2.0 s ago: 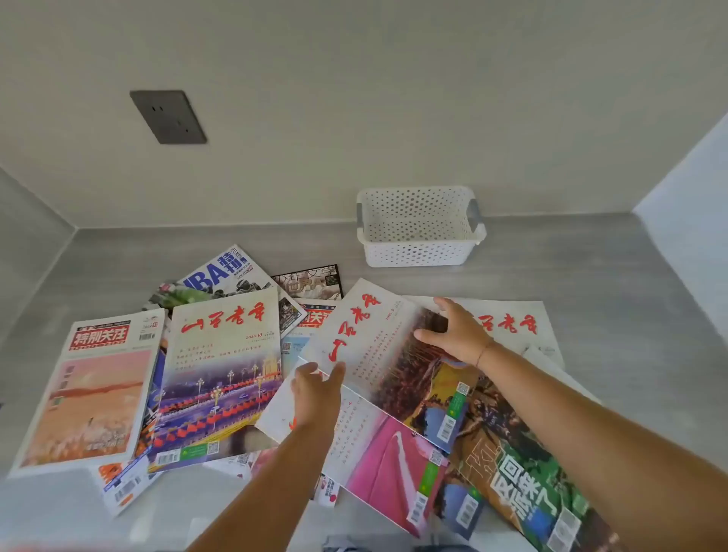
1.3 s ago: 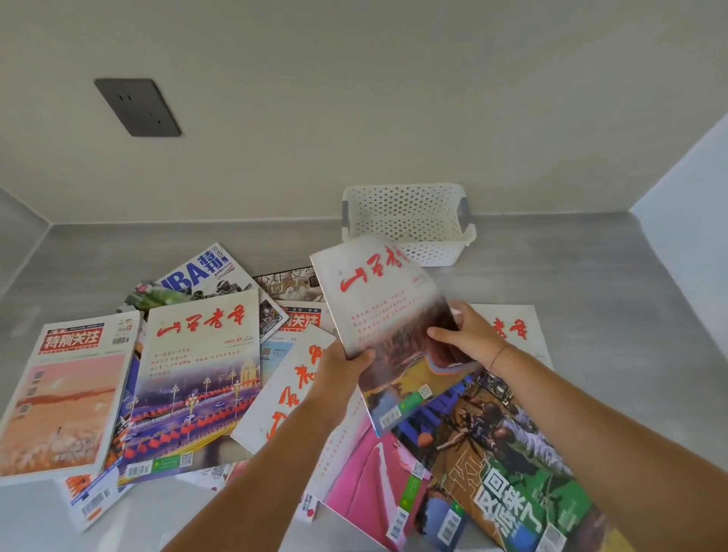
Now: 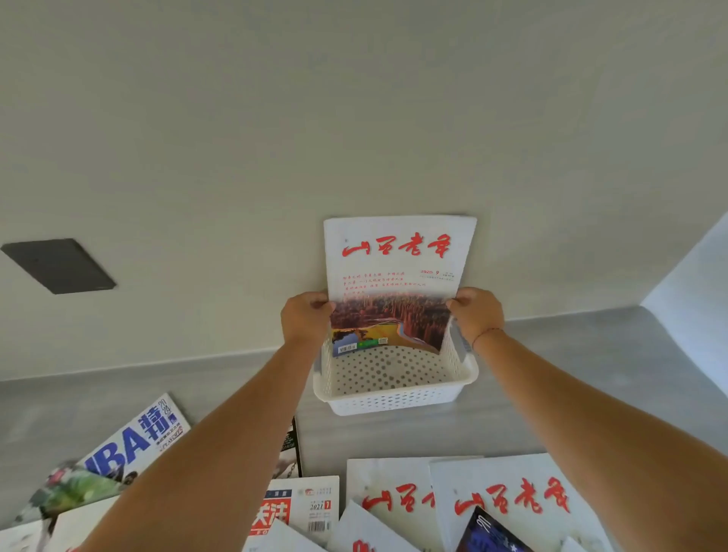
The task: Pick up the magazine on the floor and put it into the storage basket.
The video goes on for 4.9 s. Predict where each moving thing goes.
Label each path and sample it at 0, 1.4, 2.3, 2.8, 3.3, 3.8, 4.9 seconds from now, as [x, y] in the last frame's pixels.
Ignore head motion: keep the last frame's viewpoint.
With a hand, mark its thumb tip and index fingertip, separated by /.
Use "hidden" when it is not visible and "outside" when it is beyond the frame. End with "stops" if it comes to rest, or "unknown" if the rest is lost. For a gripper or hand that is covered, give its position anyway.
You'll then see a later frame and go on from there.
white magazine with autumn forest cover: [395, 290] [381, 295] [381, 295] [381, 295] [381, 295] [381, 295] hidden
NBA magazine with green court cover: [491, 537] [491, 537] outside outside [448, 544] [432, 483] [387, 297]
left hand: [331, 305]/[335, 301] [297, 449]/[300, 441] outside outside [349, 505]/[364, 489] [328, 441]/[336, 440] [329, 316]/[330, 309]
right hand: [452, 299]/[446, 304] [400, 475]/[410, 453] outside outside [539, 531]/[561, 455] [511, 473]/[496, 459] [446, 287]/[443, 296]

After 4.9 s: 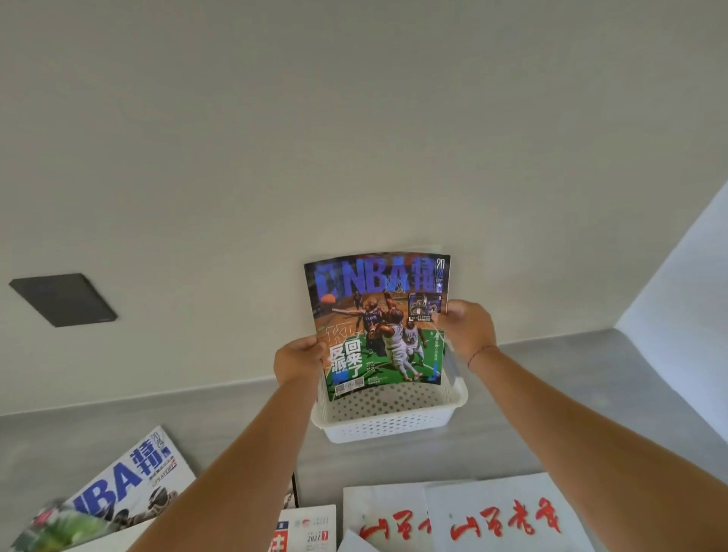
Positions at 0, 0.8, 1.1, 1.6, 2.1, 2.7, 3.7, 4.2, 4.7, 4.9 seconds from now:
white magazine with pink lake cover: outside outside outside outside outside outside [386, 304] [380, 325] [378, 319] [378, 319]
left hand: [325, 344]/[326, 337] [317, 337]/[309, 336] [294, 400]/[290, 397] outside outside outside [307, 332]/[314, 320] [327, 340]/[323, 333] [320, 334]/[329, 334] [308, 351]/[301, 345]
right hand: [435, 314]/[432, 323] [437, 318]/[443, 312] [431, 396]/[442, 375] outside outside outside [449, 313]/[438, 303] [440, 325]/[432, 324] [433, 328]/[433, 316] [437, 345]/[439, 332]

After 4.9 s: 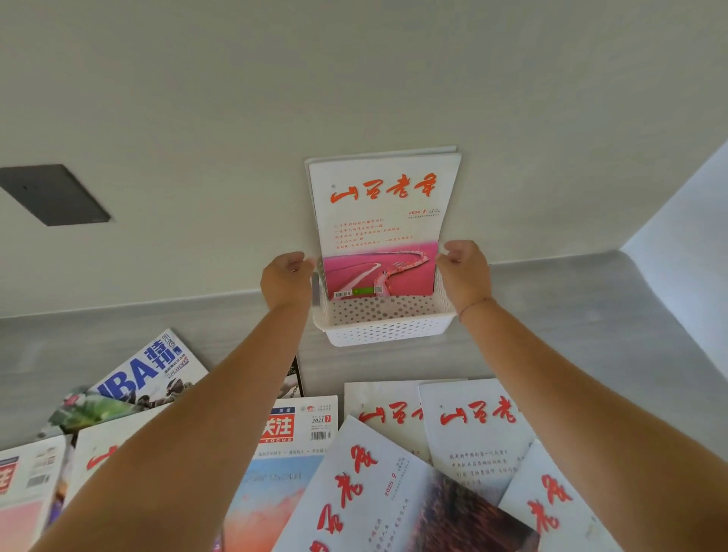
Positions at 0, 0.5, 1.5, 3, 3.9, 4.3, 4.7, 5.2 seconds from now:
white magazine with autumn forest cover: [404, 501] [404, 501] [409, 534] [387, 231] [382, 234] [387, 239] stops
white magazine with purple streetlight cover: [108, 455] [108, 455] [108, 455] [108, 455] [108, 455] [108, 455] [108, 455] outside
left hand: [310, 259]/[302, 254] [291, 435]/[292, 429] [279, 532]/[276, 522] [328, 247]/[332, 241] [323, 239]/[323, 232] [290, 315]/[281, 308] [162, 499]/[156, 486] outside
right hand: [441, 255]/[443, 244] [390, 436]/[396, 418] [378, 464]/[379, 458] [444, 242]/[441, 239] [428, 259]/[432, 245] [418, 320]/[419, 307] [293, 474]/[299, 461] [197, 513]/[194, 508]

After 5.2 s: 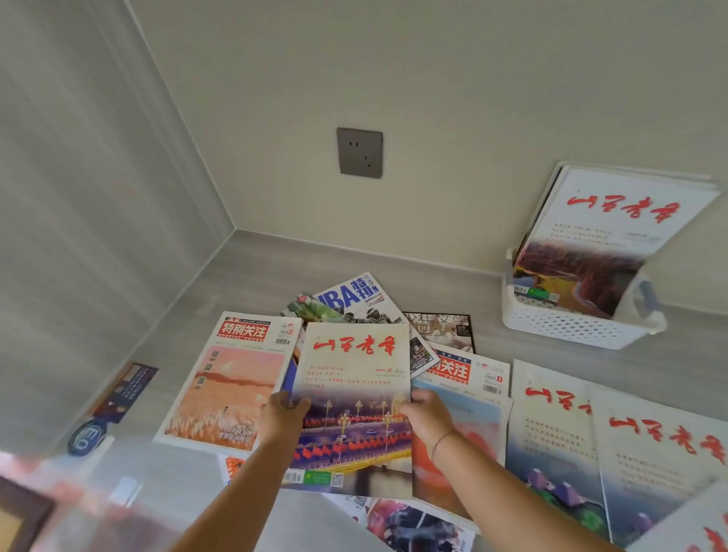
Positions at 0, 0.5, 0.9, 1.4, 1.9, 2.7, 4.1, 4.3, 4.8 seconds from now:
white magazine with purple streetlight cover: [350, 404] [400, 363] [561, 261] [649, 217] [624, 233] [637, 228] [644, 247] stops
Special Focus magazine with blue and red cover: [461, 432] [461, 432] [461, 432] [461, 432] [461, 432] [461, 432] [439, 439] [461, 444] [552, 337]
left hand: [305, 399]/[300, 402] [342, 363]/[347, 359] [477, 268]/[483, 262] [551, 224]/[558, 220] [534, 239]/[516, 230] [532, 231]/[529, 233] [403, 429]/[393, 407] [423, 438]/[424, 422] [516, 344]/[525, 342]
right hand: [398, 402]/[391, 399] [445, 382]/[440, 369] [604, 289]/[600, 285] [671, 249]/[667, 255] [652, 271]/[648, 264] [638, 255]/[642, 236] [494, 431]/[491, 436] [503, 451]/[498, 436] [631, 357]/[616, 337]

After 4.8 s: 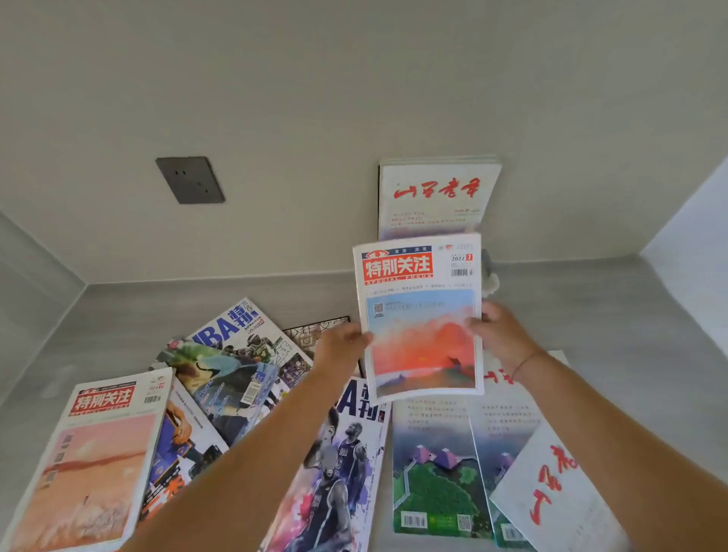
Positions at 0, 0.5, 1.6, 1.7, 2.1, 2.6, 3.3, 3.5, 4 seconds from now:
Special Focus magazine with blue and red cover: [421, 316] [432, 222] [422, 245] [424, 244] stops
Special Focus magazine with peach field cover: [89, 461] [89, 461] [89, 461] [89, 461] [89, 461] [89, 461] [151, 452] [158, 434] [250, 324]
left hand: [371, 336]/[376, 333] [391, 219]/[393, 213] [378, 240]/[369, 237] [370, 245]/[361, 244] [291, 318]/[286, 316] [101, 463]/[89, 459] [43, 489]/[44, 498] [46, 471]/[43, 474] [138, 369]/[142, 360]
right hand: [466, 321]/[455, 306] [481, 217]/[474, 215] [460, 254]/[466, 244] [462, 249]/[472, 236] [406, 277]/[409, 263] [204, 417]/[215, 399] [136, 456]/[136, 454] [137, 454]/[150, 444] [228, 361]/[227, 349]

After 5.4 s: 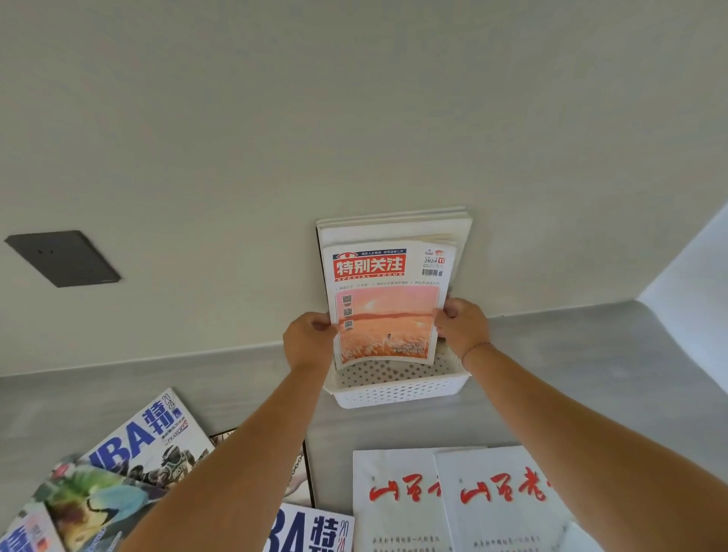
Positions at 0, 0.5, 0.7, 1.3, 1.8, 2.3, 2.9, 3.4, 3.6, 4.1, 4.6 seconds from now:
Special Focus magazine with peach field cover: [387, 304] [390, 303] [394, 302] [411, 289] [411, 289] [411, 289] [411, 289] [411, 289] [411, 289] [411, 289] hidden
NBA magazine with Knicks and Wolves covers: [28, 535] [28, 535] [28, 535] [28, 535] outside outside outside [165, 534] [273, 462] [404, 272] [395, 306]
left hand: [336, 323]/[333, 320] [329, 326]/[322, 320] [305, 340]/[293, 332] outside outside outside [93, 517]/[90, 463] [169, 477]/[187, 470] [228, 439]/[244, 426] [326, 284]/[331, 281] [335, 315]/[335, 313]
right hand: [436, 310]/[432, 312] [432, 311]/[433, 306] [429, 318]/[438, 312] [176, 520]/[193, 497] outside outside outside [260, 497]/[271, 447] [361, 450]/[355, 419] [471, 278]/[468, 261] [458, 302]/[456, 310]

